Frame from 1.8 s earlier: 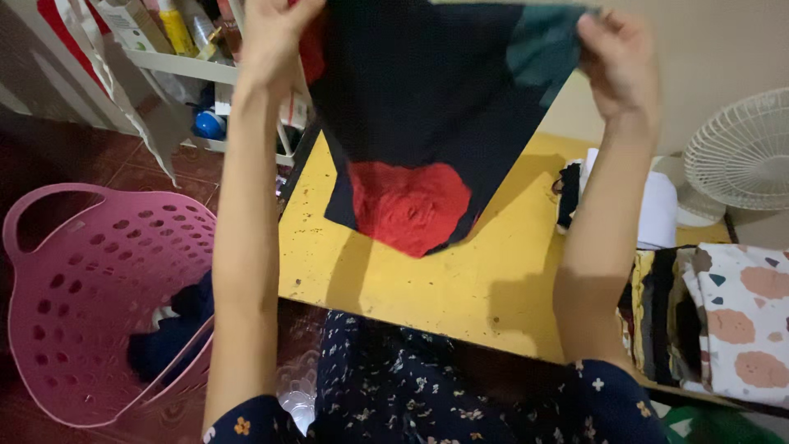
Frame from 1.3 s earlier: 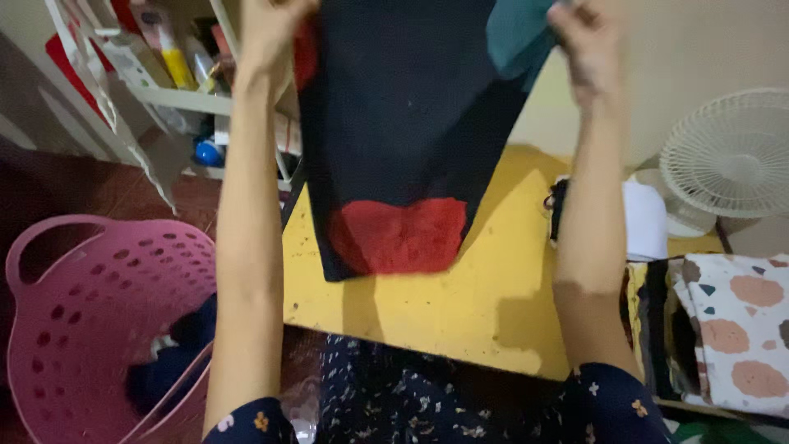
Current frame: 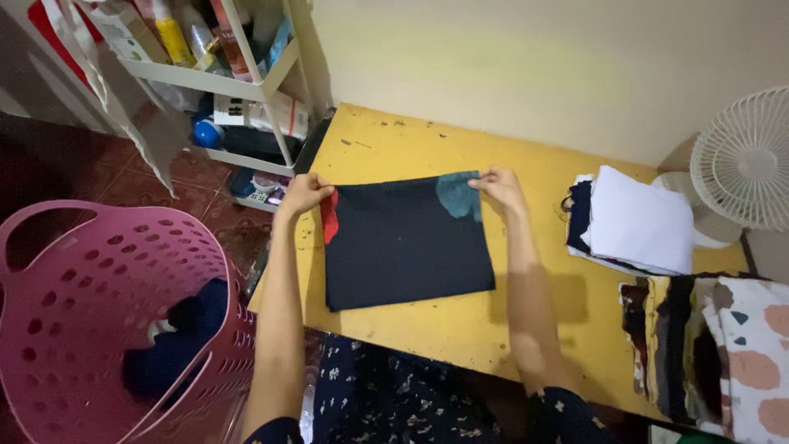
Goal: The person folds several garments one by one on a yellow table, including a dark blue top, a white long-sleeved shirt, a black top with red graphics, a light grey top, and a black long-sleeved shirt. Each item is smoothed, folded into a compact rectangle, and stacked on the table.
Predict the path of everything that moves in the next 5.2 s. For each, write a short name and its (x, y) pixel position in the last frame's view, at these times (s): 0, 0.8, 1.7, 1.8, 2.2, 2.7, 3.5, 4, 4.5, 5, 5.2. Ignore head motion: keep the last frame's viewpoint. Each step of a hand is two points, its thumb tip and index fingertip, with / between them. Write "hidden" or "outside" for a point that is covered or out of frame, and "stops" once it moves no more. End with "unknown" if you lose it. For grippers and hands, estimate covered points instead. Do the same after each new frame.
dark navy cloth with red rose print: (407, 242) (398, 226) (423, 210) (424, 216) (418, 215) (418, 182) (421, 199) (550, 205) (522, 203) stops
stack of folded white and navy clothes: (634, 224) (634, 224) (634, 224) (634, 224) (634, 224) (634, 224) (634, 224) (634, 224) (630, 222) (637, 192) (610, 148)
left hand: (334, 188)/(329, 186) (353, 199)/(334, 197) (385, 242)/(403, 227) (371, 241)/(389, 229) (370, 242)/(377, 242) (366, 187)/(360, 190) (382, 193)/(361, 199) (476, 192)/(464, 186) (554, 215)/(544, 207) (605, 179)/(607, 187) (558, 150)/(565, 162)
right hand: (470, 183)/(477, 179) (430, 199)/(443, 189) (496, 203)/(480, 191) (494, 214)/(470, 201) (483, 238)/(459, 232) (462, 180)/(467, 191) (450, 202)/(471, 183) (574, 219)/(594, 209) (668, 211)/(685, 244) (676, 191)/(663, 205) (647, 156)/(642, 166)

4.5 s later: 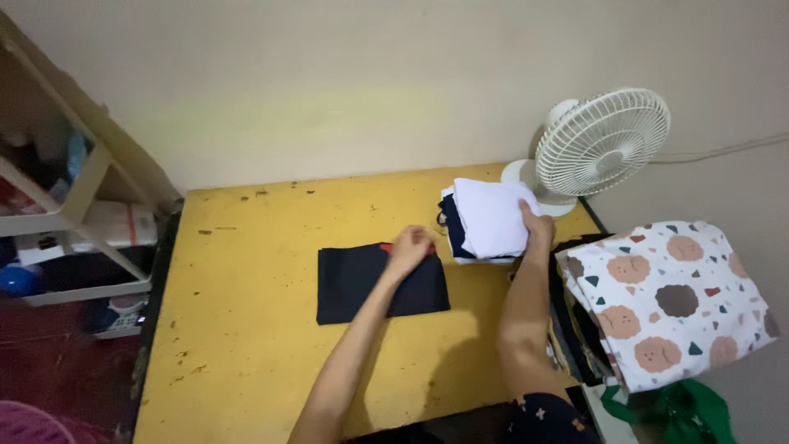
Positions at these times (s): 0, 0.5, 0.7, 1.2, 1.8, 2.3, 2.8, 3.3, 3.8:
dark navy cloth with red rose print: (367, 282) (367, 282) (367, 282) (367, 282) (367, 282) (385, 310) (471, 261) hidden hidden
stack of folded white and navy clothes: (491, 220) (486, 197) (447, 172) (375, 261) (372, 250) (384, 256) (476, 218) (463, 239) (463, 239)
left hand: (430, 233)/(420, 227) (459, 187)/(464, 191) (409, 178)/(420, 184) (352, 267)/(321, 265) (352, 263)/(324, 257) (363, 252)/(318, 250) (458, 227)/(427, 217) (357, 255)/(348, 249) outside
right hand: (516, 198)/(538, 219) (514, 181)/(511, 193) (480, 162)/(482, 169) (404, 245)/(417, 230) (409, 237)/(421, 212) (426, 247)/(438, 240) (495, 203)/(514, 196) (360, 205)/(374, 185) outside

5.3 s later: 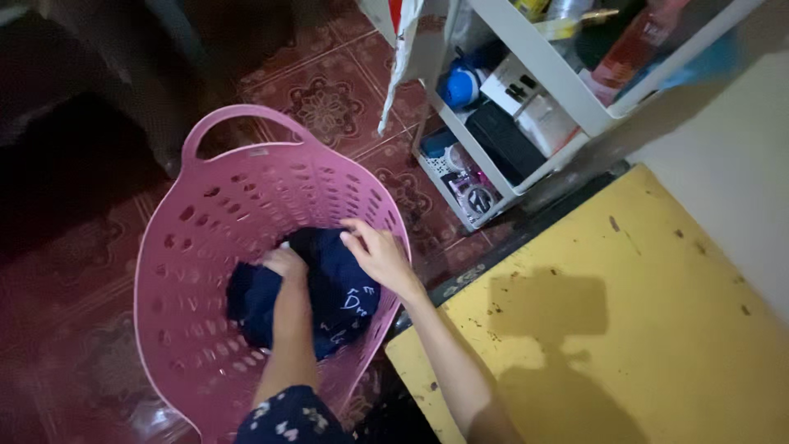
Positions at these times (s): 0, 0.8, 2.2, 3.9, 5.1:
light grey top: (284, 248) (554, 243) (678, 422) outside outside
left hand: (297, 246)/(287, 240) (685, 106)/(683, 111) (612, 394)/(632, 392) unknown
right hand: (348, 234)/(348, 220) (549, 258)/(550, 213) outside/(727, 443) outside outside

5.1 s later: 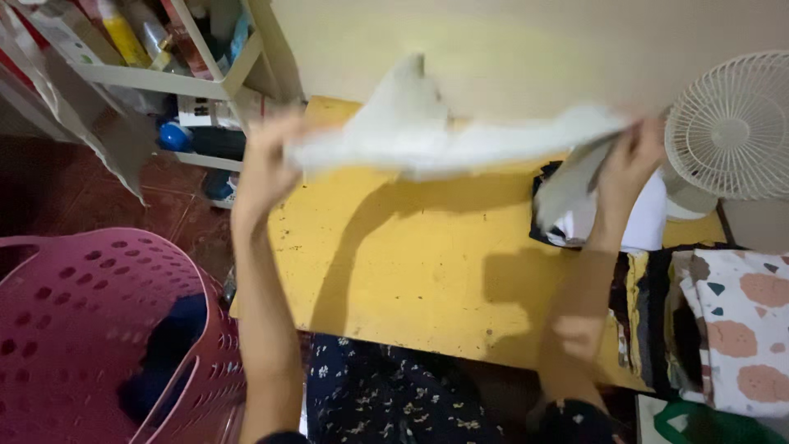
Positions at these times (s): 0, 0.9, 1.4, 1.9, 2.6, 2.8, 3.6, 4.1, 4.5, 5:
light grey top: (450, 142) (385, 200) (373, 201) (377, 211) (379, 204) (385, 204) (387, 212) (404, 203) (403, 208) (410, 234)
left hand: (327, 157)/(331, 135) (399, 231)/(399, 217) (365, 229)/(374, 230) (370, 242)/(378, 235) (367, 249)/(371, 241) (374, 246)/(368, 246) (347, 253)/(348, 246) (376, 237)/(388, 238) (383, 249)/(375, 233) (381, 257)/(380, 250)
right hand: (622, 131)/(620, 126) (472, 158)/(474, 158) (396, 141)/(408, 142) (379, 152)/(396, 146) (402, 128)/(407, 116) (408, 130)/(418, 114) (389, 273)/(379, 256) (431, 243)/(431, 229) (429, 253)/(438, 224) (445, 252)/(455, 230)

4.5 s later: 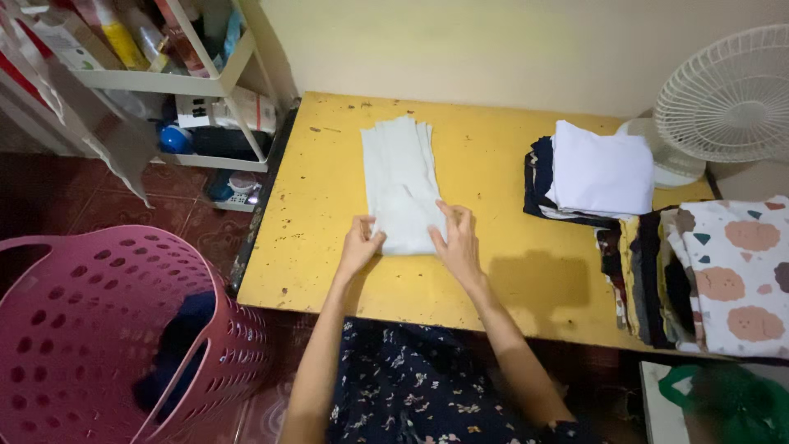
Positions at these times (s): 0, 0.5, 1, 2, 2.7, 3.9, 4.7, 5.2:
light grey top: (402, 191) (410, 216) (401, 194) (518, 171) (643, 155) hidden hidden hidden
black long-sleeved shirt: hidden hidden hidden hidden hidden hidden (185, 316) (163, 308)
left hand: (383, 233)/(374, 218) (381, 240)/(380, 233) (376, 191)/(373, 184) (486, 146)/(501, 146) (613, 173)/(593, 142) (206, 268)/(200, 262) (206, 324)/(203, 321) (153, 306)/(139, 300)
right hand: (429, 235)/(437, 205) (445, 234)/(454, 211) (426, 193)/(427, 177) (564, 179)/(559, 169) (656, 177)/(710, 171) (170, 245)/(149, 220) (171, 258)/(165, 226) (179, 267)/(168, 239)

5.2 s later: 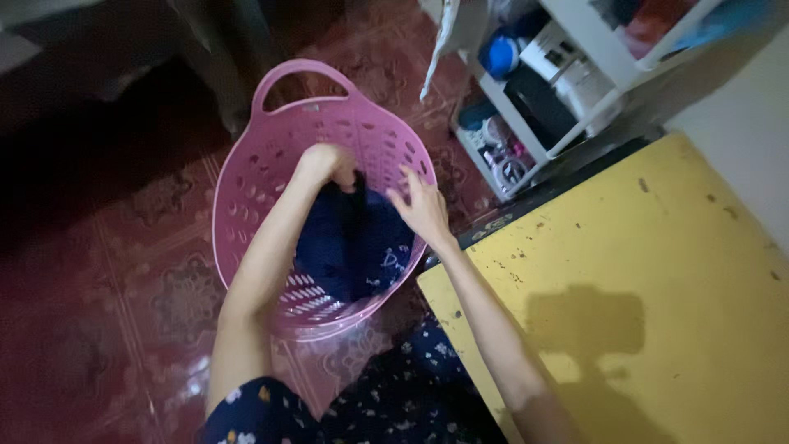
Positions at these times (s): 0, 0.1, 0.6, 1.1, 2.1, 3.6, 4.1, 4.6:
black long-sleeved shirt: (349, 203) (357, 201) (443, 85) (717, 343) outside (671, 304) (687, 311) (750, 405)
left hand: (345, 197)/(340, 182) (370, 179)/(357, 166) outside (555, 219)/(548, 203) outside (618, 210)/(624, 204) (587, 269)/(633, 266) (663, 249)/(697, 240)
right hand: (392, 197)/(403, 166) (396, 209)/(401, 164) (566, 129)/(597, 87) (751, 404)/(780, 374) outside outside/(788, 348) (610, 330)/(625, 315) outside

